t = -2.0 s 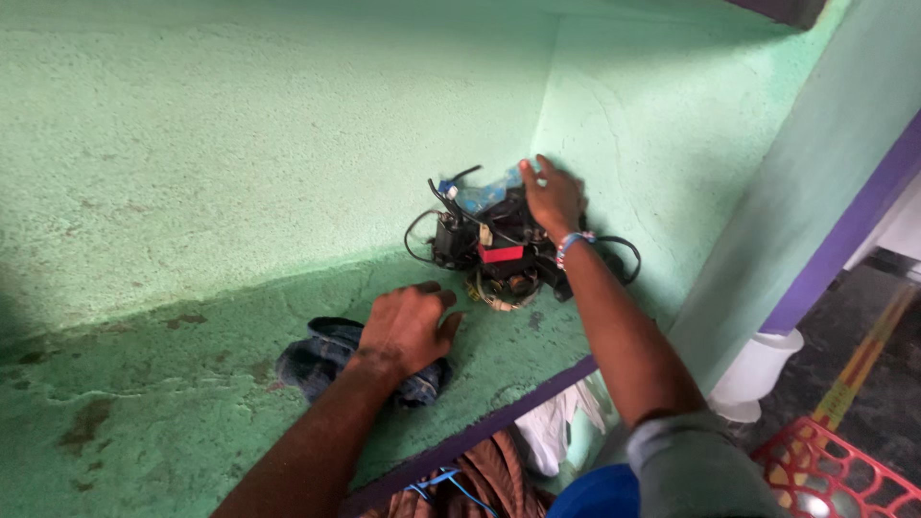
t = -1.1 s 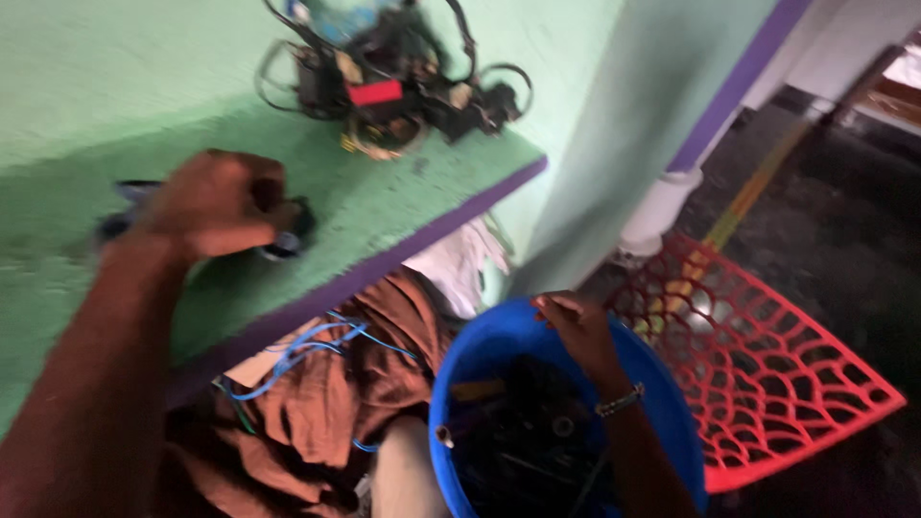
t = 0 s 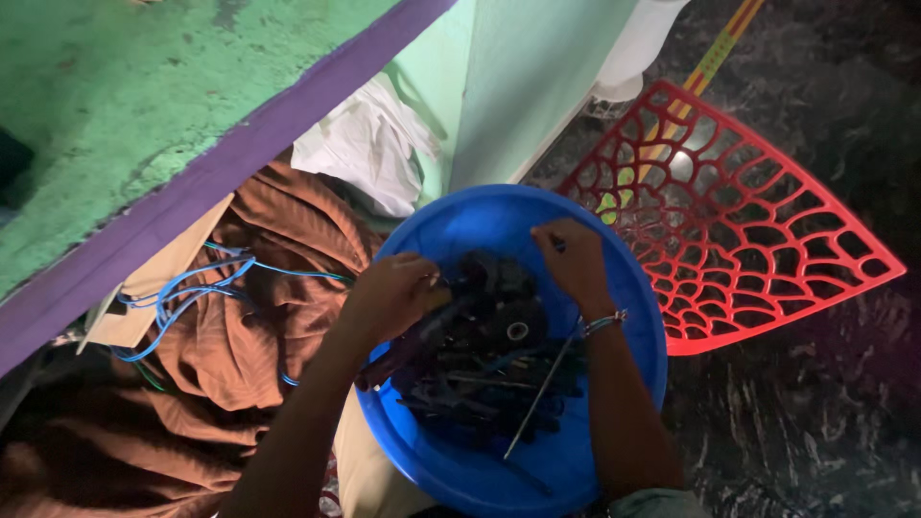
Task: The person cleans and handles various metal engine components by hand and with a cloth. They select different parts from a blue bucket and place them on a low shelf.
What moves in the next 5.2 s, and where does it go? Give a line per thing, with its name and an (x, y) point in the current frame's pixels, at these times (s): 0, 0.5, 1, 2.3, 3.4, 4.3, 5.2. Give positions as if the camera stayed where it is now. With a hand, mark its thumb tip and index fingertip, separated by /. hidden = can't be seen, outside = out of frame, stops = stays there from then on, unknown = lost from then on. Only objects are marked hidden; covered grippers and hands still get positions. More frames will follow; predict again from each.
cream ignition coil with black cable: hidden hidden hidden hidden hidden (507, 271) (270, 284)
orange-handled tool: (443, 296) (445, 283) (446, 270) (433, 245) (428, 264) (413, 251) (413, 251)
left hand: (444, 296)/(429, 283) (427, 268)/(432, 260) (412, 252)/(413, 237) (439, 280)/(420, 221) (404, 246)/(398, 226) (409, 269)/(398, 244) (286, 334)/(282, 274)
right hand: (535, 232)/(541, 234) (450, 297)/(432, 280) (459, 267)/(455, 264) (442, 245)/(437, 249) (524, 298)/(524, 285) (517, 258)/(517, 257) (255, 203)/(267, 220)

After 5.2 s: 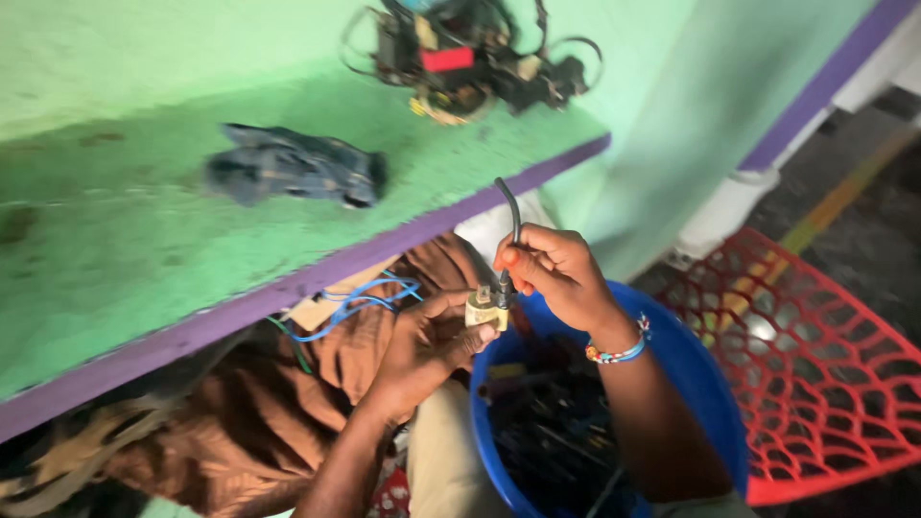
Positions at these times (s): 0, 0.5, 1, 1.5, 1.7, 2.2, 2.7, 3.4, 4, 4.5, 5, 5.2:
blue checked cloth: (295, 165) (295, 165) (291, 160) (319, 147) (309, 149) (243, 160) (266, 166) (250, 178) (297, 178) (270, 174) (251, 166) (262, 166)
cream ignition coil with black cable: (489, 305) (258, 238) (180, 175) (181, 178) (183, 177) (170, 181) (186, 184) (162, 180) (215, 193) (192, 184) (180, 184) (181, 179)
left hand: (491, 338)/(489, 303) (286, 269)/(262, 222) (221, 204)/(184, 164) (219, 216)/(195, 174) (220, 214)/(194, 175) (220, 209)/(183, 191) (217, 214)/(177, 189) (219, 224)/(205, 188) (228, 228)/(215, 193) (217, 218)/(201, 191) (208, 213)/(191, 190) (201, 209)/(188, 181)
right hand: (506, 256)/(501, 267) (356, 185)/(360, 189) (274, 192)/(264, 161) (271, 163)/(276, 144) (289, 143)/(308, 140) (193, 192)/(159, 174) (221, 190)/(196, 177) (198, 206)/(181, 178) (239, 155)/(248, 150) (223, 185)/(199, 173) (209, 186)/(178, 176) (223, 186)/(201, 171)

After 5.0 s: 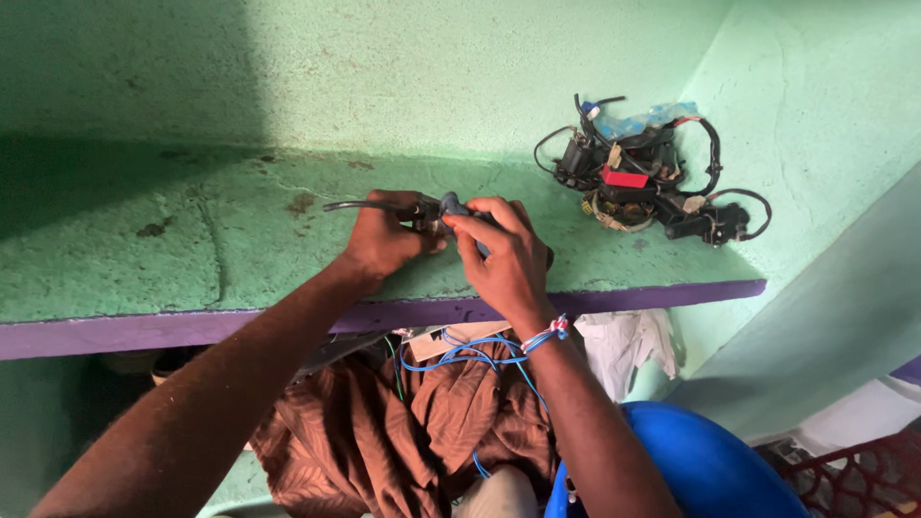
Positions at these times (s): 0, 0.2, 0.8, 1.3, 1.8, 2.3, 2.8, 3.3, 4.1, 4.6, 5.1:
blue checked cloth: (460, 216) (466, 218) (458, 239) (478, 228) (484, 229) (460, 235) (470, 234) (472, 228) (454, 229) (477, 223) (478, 229)
cream ignition coil with black cable: (433, 219) (436, 215) (423, 227) (446, 224) (446, 222) (432, 217) (431, 215) (412, 204) (417, 207) (434, 213) (446, 221)
left hand: (441, 244)/(438, 225) (439, 240)/(439, 218) (447, 252)/(443, 224) (439, 245)/(446, 208) (450, 219)/(444, 226) (449, 246)/(447, 228) (448, 245)/(438, 204) (444, 226)/(397, 200) (434, 235)/(424, 210) (441, 242)/(436, 203) (470, 233)/(436, 218)
right hand: (464, 228)/(451, 216) (469, 230)/(461, 217) (458, 230)/(459, 210) (487, 207)/(494, 202) (507, 203)/(504, 197) (460, 228)/(455, 210) (474, 211)/(477, 206) (488, 206)/(491, 197) (453, 224)/(456, 211) (491, 196)/(495, 192) (483, 200)/(489, 196)

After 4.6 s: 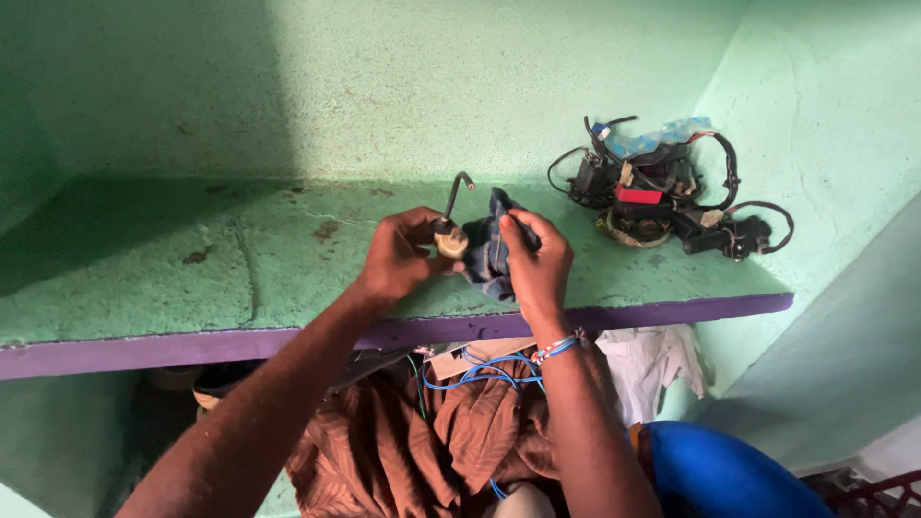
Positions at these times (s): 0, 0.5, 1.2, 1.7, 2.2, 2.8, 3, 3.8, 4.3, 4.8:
blue checked cloth: (492, 248) (493, 253) (486, 267) (490, 265) (487, 268) (485, 265) (480, 268) (481, 268) (487, 268) (483, 279)
cream ignition coil with black cable: (450, 239) (462, 247) (464, 246) (476, 243) (479, 245) (463, 251) (457, 257) (457, 260) (441, 240) (449, 250)
left hand: (457, 267)/(452, 229) (485, 258)/(452, 243) (457, 240)/(441, 236) (445, 245)/(443, 243) (428, 233)/(426, 236) (428, 241)/(437, 233) (430, 239)/(432, 226) (448, 244)/(441, 235) (431, 227)/(426, 222) (440, 242)/(433, 228)
right hand: (505, 221)/(509, 217) (497, 225)/(503, 221) (457, 273)/(464, 225) (474, 261)/(481, 220) (476, 262)/(484, 222) (464, 273)/(467, 231) (461, 278)/(462, 241) (467, 273)/(470, 251) (466, 268)/(479, 238) (477, 254)/(480, 251)

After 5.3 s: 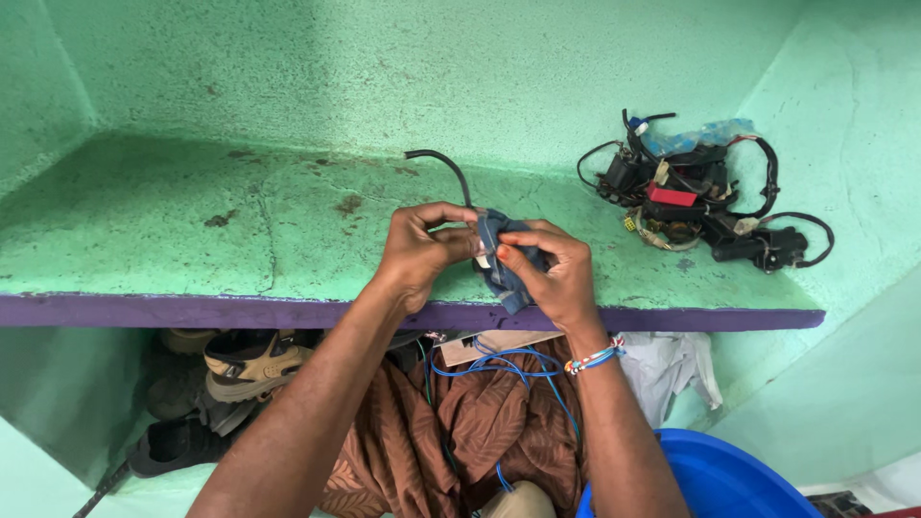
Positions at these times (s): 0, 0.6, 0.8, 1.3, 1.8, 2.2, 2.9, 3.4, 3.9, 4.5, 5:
blue checked cloth: (507, 259) (549, 219) (535, 241) (513, 238) stops
cream ignition coil with black cable: (479, 245) (503, 250) (499, 248) (504, 264) (538, 266) (564, 281) (741, 243) (766, 178) (756, 187) (790, 179) hidden
left hand: (481, 244)/(478, 220) (491, 253)/(483, 220) (490, 247)/(457, 207) (505, 267)/(480, 214) (545, 281)/(545, 237) (558, 273)/(581, 244) (659, 261)/(672, 236) (665, 246)/(659, 226) (661, 245)/(657, 225) (662, 284)/(646, 276) (695, 489)/(688, 456)
right hand: (502, 248)/(503, 237) (542, 185)/(562, 175) (524, 208)/(528, 193) (520, 236)/(519, 221) (554, 254)/(555, 245) (591, 265)/(589, 250) (763, 235)/(769, 221) (778, 157)/(790, 151) (768, 154)/(766, 153) (759, 369)/(757, 358) (770, 485)/(769, 480)

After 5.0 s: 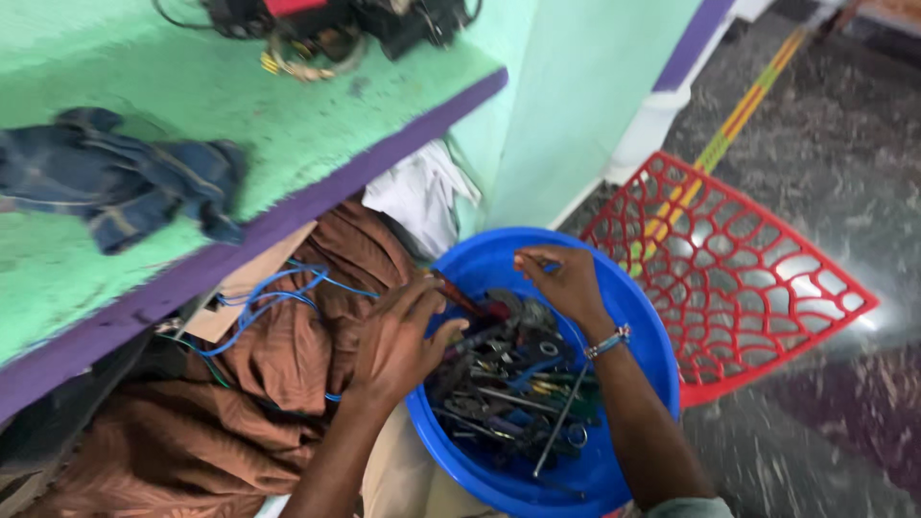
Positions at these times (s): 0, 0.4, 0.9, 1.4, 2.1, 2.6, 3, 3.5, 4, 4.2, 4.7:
metal tool with red and black grip: (444, 345) (444, 345) (444, 345) (444, 345) (466, 297) (493, 241) (459, 235) (450, 246) stops
flat yellow metal tool: (442, 329) (442, 329) (442, 329) (442, 329) (464, 286) (482, 254) (476, 283) (483, 265) stops
left hand: (460, 322)/(442, 298) (469, 333)/(456, 310) (442, 302)/(439, 297) (376, 341)/(389, 338) (399, 350)/(398, 345) (405, 353)/(400, 350) (408, 353)/(403, 349) (412, 350)/(406, 347) (486, 330)/(483, 323) (492, 326)/(492, 320) (481, 343)/(480, 335)
right hand: (519, 259)/(517, 255) (536, 268)/(537, 263) (535, 276)/(537, 269) (481, 342)/(460, 300) (459, 314)/(457, 291) (479, 263)/(496, 256) (458, 266)/(482, 250) (507, 286)/(514, 262) (510, 329)/(507, 308) (496, 371)/(490, 349) (495, 342)/(492, 341)

